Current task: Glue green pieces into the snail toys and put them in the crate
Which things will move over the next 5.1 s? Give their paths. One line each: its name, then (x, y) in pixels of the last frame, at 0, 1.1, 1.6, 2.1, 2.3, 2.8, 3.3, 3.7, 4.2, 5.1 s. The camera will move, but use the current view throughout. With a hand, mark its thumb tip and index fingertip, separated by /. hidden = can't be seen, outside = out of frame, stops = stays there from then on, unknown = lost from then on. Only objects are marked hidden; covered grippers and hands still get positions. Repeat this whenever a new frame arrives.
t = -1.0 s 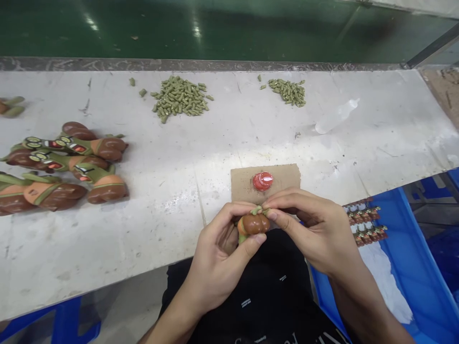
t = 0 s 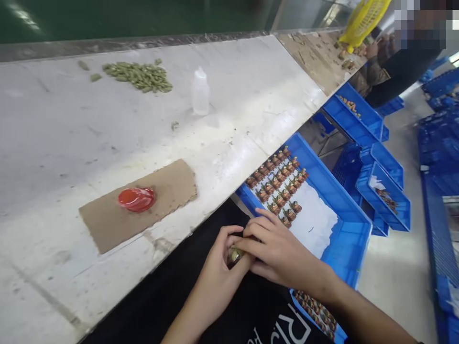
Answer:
brown and green snail toy: (235, 255) (300, 202) (286, 218) stops
brown and green snail toy: hidden hidden hidden hidden hidden outside outside outside outside (59, 319)
small green plastic piece: hidden hidden hidden hidden hidden hidden hidden outside outside (102, 292)
left hand: (255, 248)/(244, 233) (266, 262)/(264, 264) unknown
right hand: (245, 256)/(236, 254) (295, 196)/(299, 195) unknown

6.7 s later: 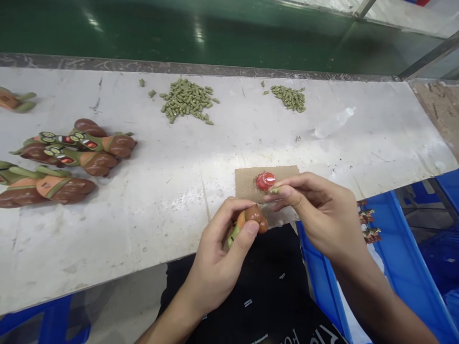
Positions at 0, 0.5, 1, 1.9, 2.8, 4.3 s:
brown and green snail toy: (248, 224) (251, 226) (250, 232) (246, 228) (231, 215) (242, 215)
small green plastic piece: (274, 190) (266, 204) (263, 209) (262, 211) (235, 190) (241, 195)
small green plastic piece: hidden hidden hidden hidden (277, 202) (276, 179)
left hand: (254, 217)/(260, 213) (260, 217)/(267, 211) (262, 225)/(270, 213) (252, 218)/(258, 217) (260, 209)/(244, 202) (253, 214)/(254, 210)
right hand: (276, 185)/(272, 190) (267, 200)/(265, 202) (265, 207)/(261, 209) (289, 106)/(279, 100) (280, 206)/(283, 200) (282, 178)/(268, 180)

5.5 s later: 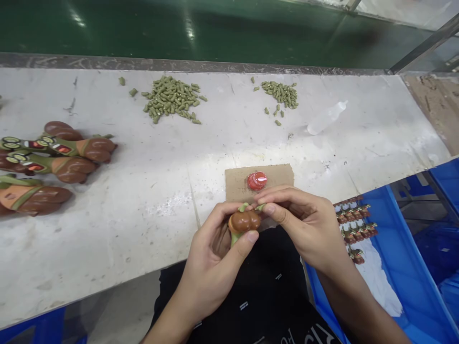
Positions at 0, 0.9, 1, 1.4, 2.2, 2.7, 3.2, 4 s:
brown and green snail toy: (245, 224) (289, 259) (294, 260) (388, 257) (375, 248) (369, 254) stops
brown and green snail toy: (59, 167) (59, 167) (59, 167) (59, 167) (59, 167) (59, 167) (61, 172) (143, 201)
left hand: (257, 226)/(256, 213) (291, 261)/(286, 252) (299, 266)/(293, 258) (298, 255)/(284, 245) (288, 252)/(278, 247) (282, 290)/(298, 283) (64, 190)/(50, 166) (149, 201)/(138, 201)
right hand: (261, 205)/(257, 205) (299, 277)/(276, 260) (298, 281)/(278, 266) (363, 247)/(363, 246) (359, 238)/(363, 237) unknown

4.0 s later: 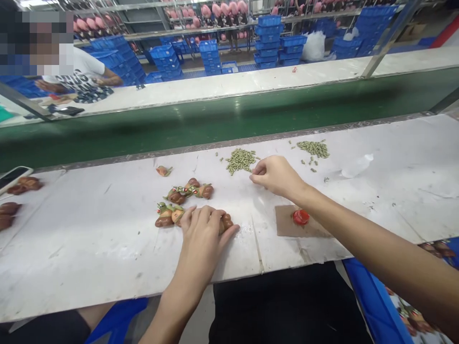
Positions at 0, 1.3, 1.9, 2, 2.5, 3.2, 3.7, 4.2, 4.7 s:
brown and green snail toy: (223, 223) (280, 256) (279, 252) (283, 255) (281, 249) (293, 242) (293, 244) (295, 251) (286, 245)
small green plastic piece: (252, 175) (305, 250) (316, 209) (312, 208) (307, 209) (305, 226) (301, 229) (302, 236) (291, 230)
left hand: (230, 222)/(226, 221) (299, 250)/(302, 258) (283, 250)/(284, 238) (289, 255)/(292, 241) (291, 249)/(284, 235) (299, 243)/(297, 232) (299, 245)/(299, 233) (302, 256)/(304, 242) (291, 239)/(286, 235)
right hand: (256, 177)/(254, 183) (305, 251)/(303, 248) (322, 210)/(311, 209) (319, 208)/(307, 211) (316, 208)/(307, 217) (307, 225)/(304, 223) (304, 227)/(300, 226) (304, 237)/(296, 235) (318, 166)/(314, 162)

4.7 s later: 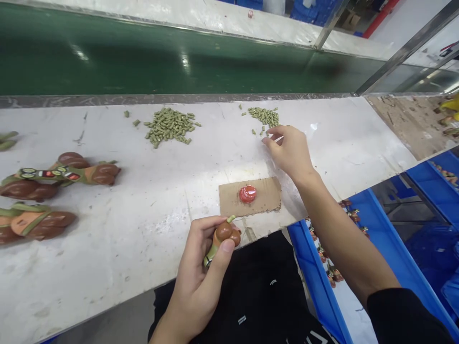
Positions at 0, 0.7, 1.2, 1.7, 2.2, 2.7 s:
brown and green snail toy: (224, 239) (213, 235) (219, 243) (225, 243) (229, 244) (233, 246)
small green plastic piece: (231, 219) (217, 214) (216, 225) (220, 229) (226, 233) (233, 235)
small green plastic piece: hidden (257, 193) (253, 191) (254, 207) (243, 226) (243, 231)
left hand: (229, 232)/(226, 225) (218, 232)/(220, 220) (233, 245)/(230, 231) (237, 245)/(233, 236) (243, 251)/(239, 238) (248, 252)/(245, 238)
right hand: (268, 140)/(264, 136) (254, 192)/(257, 193) (254, 191)/(249, 194) (251, 204)/(253, 206) (243, 223)/(242, 224) (243, 230)/(240, 231)

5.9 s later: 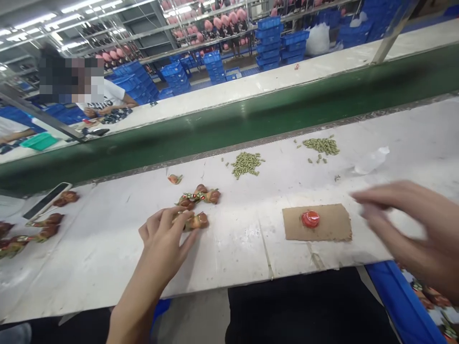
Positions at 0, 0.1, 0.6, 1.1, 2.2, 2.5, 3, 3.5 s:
brown and green snail toy: (195, 222) (204, 227) (223, 244) (251, 222) (270, 239) (279, 247) (283, 240) (304, 244)
small green plastic piece: hidden hidden (255, 173) (289, 201) (321, 211) (319, 212) (313, 239) (320, 209)
left hand: (192, 225)/(193, 217) (205, 231)/(202, 228) (231, 242)/(221, 240) (248, 218)/(254, 208) (278, 240)/(267, 232) (293, 246)/(279, 236) (307, 232)/(293, 233) (309, 240)/(315, 246)
right hand: (354, 201)/(345, 194) (300, 187)/(290, 183) (261, 173)/(258, 179) (284, 206)/(286, 201) (328, 209)/(320, 215) (325, 209)/(319, 214) (311, 239)/(309, 238) (328, 209)/(318, 213)

